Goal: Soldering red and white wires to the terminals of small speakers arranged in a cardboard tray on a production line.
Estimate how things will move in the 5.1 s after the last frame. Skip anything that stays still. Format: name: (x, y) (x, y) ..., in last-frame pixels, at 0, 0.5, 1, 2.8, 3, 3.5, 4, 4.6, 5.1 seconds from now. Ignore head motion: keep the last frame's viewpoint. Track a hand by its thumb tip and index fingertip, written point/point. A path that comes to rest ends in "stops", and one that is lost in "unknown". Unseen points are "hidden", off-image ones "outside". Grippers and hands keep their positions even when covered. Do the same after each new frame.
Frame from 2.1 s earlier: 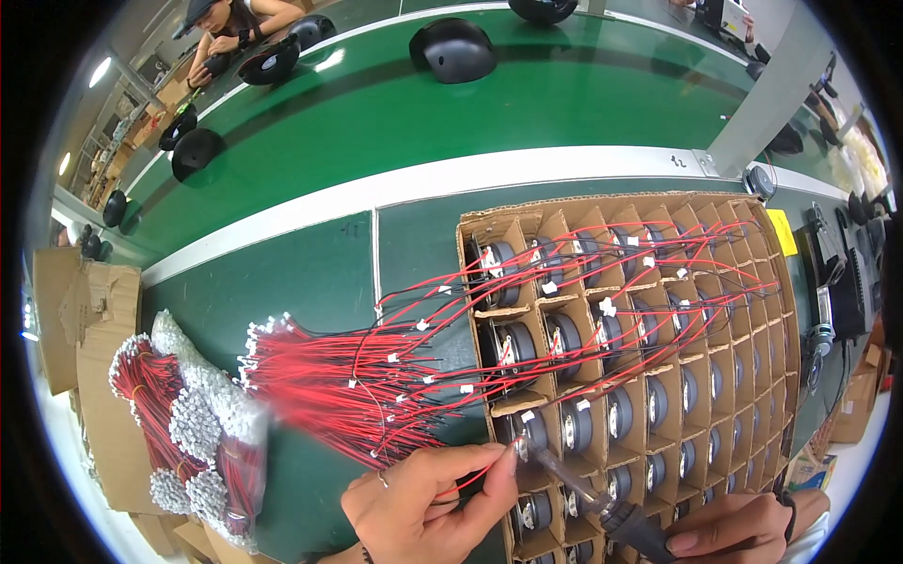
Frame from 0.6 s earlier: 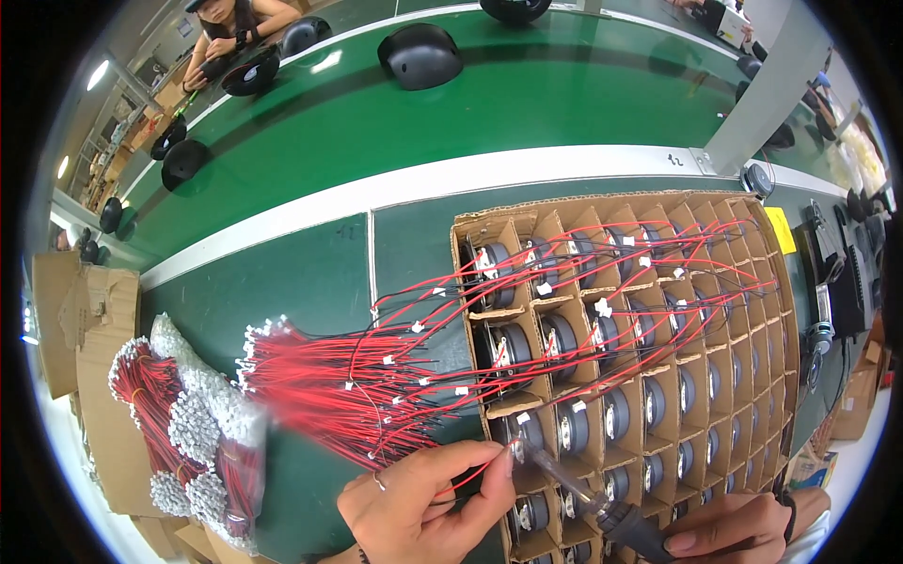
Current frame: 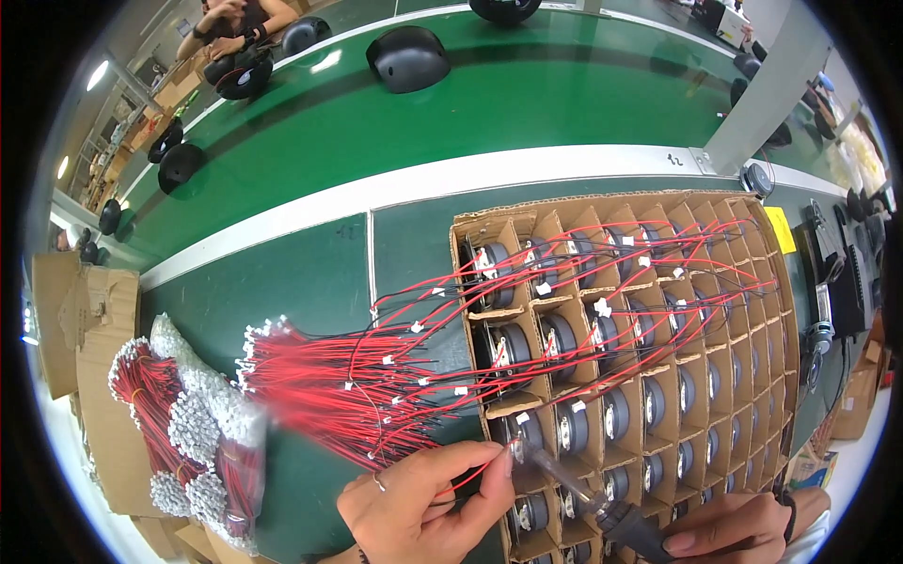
black soldering iron: (618, 520) (617, 520) (616, 520) (630, 515) (632, 514) (626, 509) (642, 510) (643, 504) (644, 503)
right hand: outside outside/(676, 561) (677, 561)/(679, 551) (693, 558)/(680, 559) (695, 552)/(697, 551) (677, 551)/(668, 561) (681, 551)/(702, 560) stops

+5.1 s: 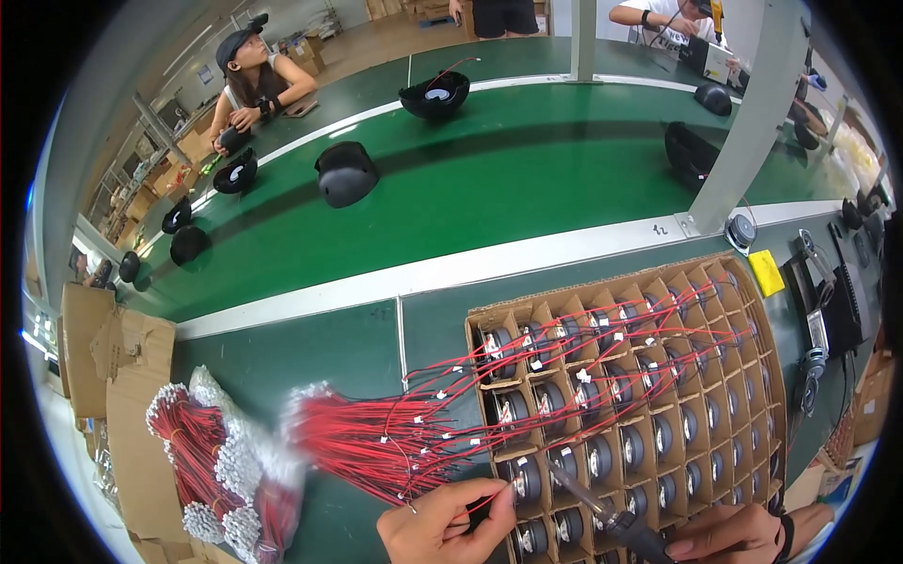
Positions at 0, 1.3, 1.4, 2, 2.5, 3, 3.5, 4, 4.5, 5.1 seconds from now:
black soldering iron: (626, 527) (627, 534) (627, 534) (635, 538) (623, 543) (636, 541) (632, 541) (629, 543) (624, 546) (617, 547)
red and black wire lead: (477, 506) (471, 497) (470, 499) (470, 499) (480, 494) (464, 496) (492, 501) (495, 503) (495, 503) (503, 503)
left hand: (511, 490)/(496, 480) (479, 493)/(475, 470) (474, 494)/(472, 468) (477, 507)/(477, 487) (478, 498)/(480, 490) (458, 537)/(471, 517) (462, 521)/(488, 507) (470, 516)/(490, 504) (475, 511)/(489, 509) (485, 514)/(496, 513)
right hand: outside outside outside (699, 560)/outside outside outside/(696, 563) outside outside outside outside

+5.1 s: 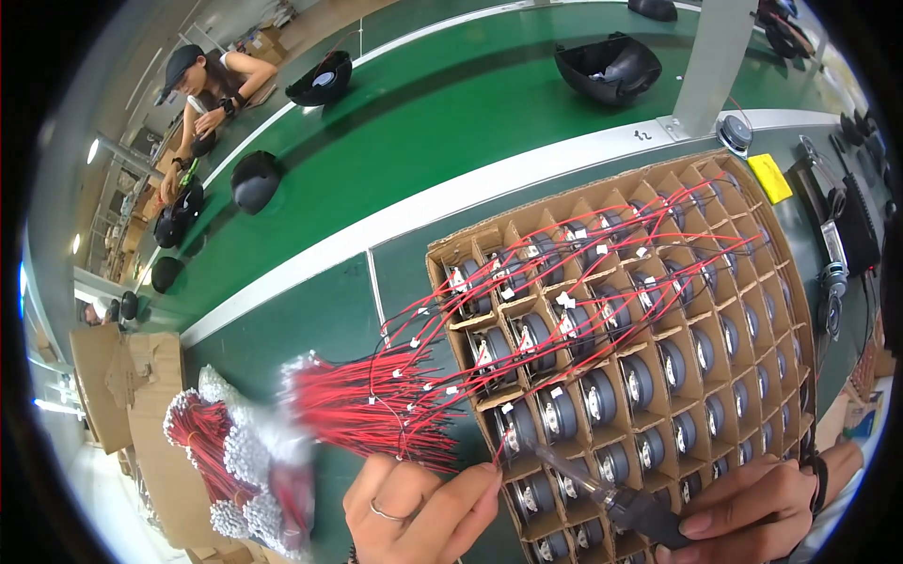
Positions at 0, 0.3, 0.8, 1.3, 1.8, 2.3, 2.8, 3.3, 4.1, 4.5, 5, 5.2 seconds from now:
black soldering iron: (629, 508) (631, 508) (646, 507) (647, 507) (648, 502) (635, 503) (650, 497) (649, 497) (643, 504) (629, 507) (615, 507) (615, 503)
red and black wire lead: (498, 460) (489, 463) (465, 468) (462, 466) (463, 455) (465, 450) (460, 460) (466, 472) (489, 447) stops
left hand: (482, 473)/(488, 473) (485, 471)/(479, 451) (441, 454)/(463, 429) (434, 459)/(491, 421) (438, 452)/(488, 406) (444, 456)/(487, 407) (436, 449)/(448, 422) (462, 452)/(461, 431) (471, 475)/(488, 464) (479, 469)/(483, 464) stops
right hand: (672, 543)/(699, 546) (673, 548)/(702, 549) (703, 536)/(722, 535) (704, 538)/(724, 536) (706, 537)/(703, 539) (681, 530)/(708, 551) (687, 532)/(710, 547) (662, 544)/(702, 555) (701, 540)/(708, 546) (683, 546)/(674, 550) stops

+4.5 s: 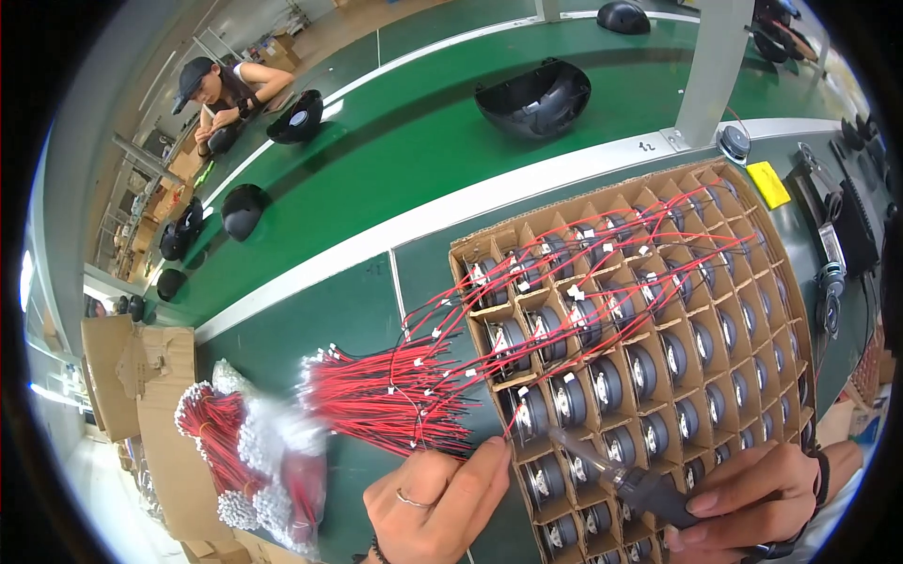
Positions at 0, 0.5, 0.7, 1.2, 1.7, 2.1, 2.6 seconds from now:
black soldering iron: (638, 488) (624, 485) (624, 487) (620, 487) (616, 492) stops
right hand: (691, 529)/(683, 526) (679, 530)/(678, 518) (685, 532)/(676, 530) (677, 537)/(661, 537) (641, 543)/(668, 545) (634, 553)/(657, 546) (635, 555)/(654, 549)

